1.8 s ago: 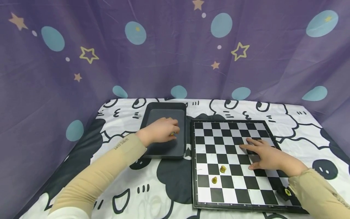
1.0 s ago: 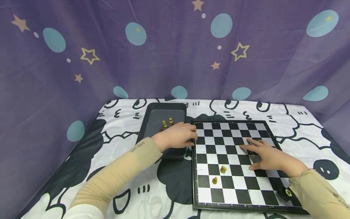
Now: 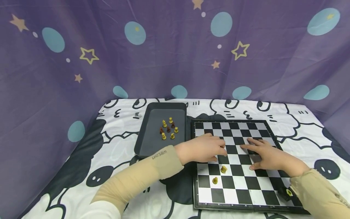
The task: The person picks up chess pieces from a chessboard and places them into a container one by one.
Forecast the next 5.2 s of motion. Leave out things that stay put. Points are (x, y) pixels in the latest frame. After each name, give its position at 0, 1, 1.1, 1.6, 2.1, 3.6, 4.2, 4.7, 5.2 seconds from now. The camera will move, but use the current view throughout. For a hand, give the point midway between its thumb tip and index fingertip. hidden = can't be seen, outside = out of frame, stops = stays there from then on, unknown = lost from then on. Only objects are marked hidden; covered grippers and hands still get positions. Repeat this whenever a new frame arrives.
yellow chess knight: (224, 169) (224, 169) (224, 169) (224, 169) (224, 169) (224, 160) (221, 157) (219, 157) (214, 154)
left hand: (217, 159) (222, 173) (222, 173) (222, 172) (220, 171) (219, 161) (217, 157) (214, 157) (209, 154)

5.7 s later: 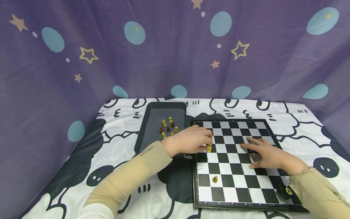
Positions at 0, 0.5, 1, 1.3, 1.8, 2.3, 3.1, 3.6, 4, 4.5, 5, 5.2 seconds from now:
yellow chess knight: (209, 148) (201, 146) (192, 144) (185, 142) (175, 139) (166, 137) (157, 136) stops
left hand: (204, 150) (197, 147) (187, 144) (181, 143) (171, 140) (163, 138) (154, 135) (154, 135) (154, 136) (153, 137) stops

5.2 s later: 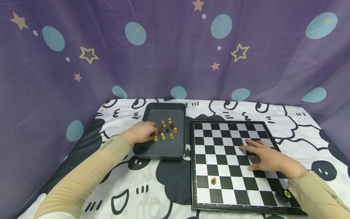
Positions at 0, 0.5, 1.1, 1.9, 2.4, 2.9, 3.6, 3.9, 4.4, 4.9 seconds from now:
left hand: (151, 138) (152, 135) (155, 132) (170, 135) (185, 143) (196, 153) (205, 171) (209, 182) (213, 187) (211, 181)

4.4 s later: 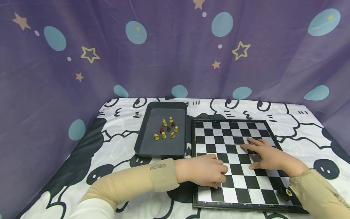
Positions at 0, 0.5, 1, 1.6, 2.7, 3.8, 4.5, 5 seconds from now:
yellow chess bishop: (215, 179) (215, 179) (215, 179) hidden (213, 175) (201, 150) (192, 146) (182, 136)
left hand: (215, 185) (212, 180) (209, 176) (212, 182) (210, 174) (196, 153) (187, 148) (179, 139)

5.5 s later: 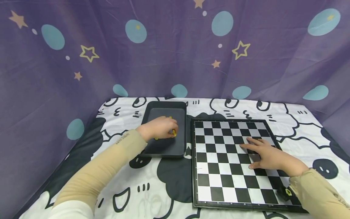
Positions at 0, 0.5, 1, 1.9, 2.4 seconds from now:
yellow chess bishop: (174, 133) (177, 136) (178, 138) stops

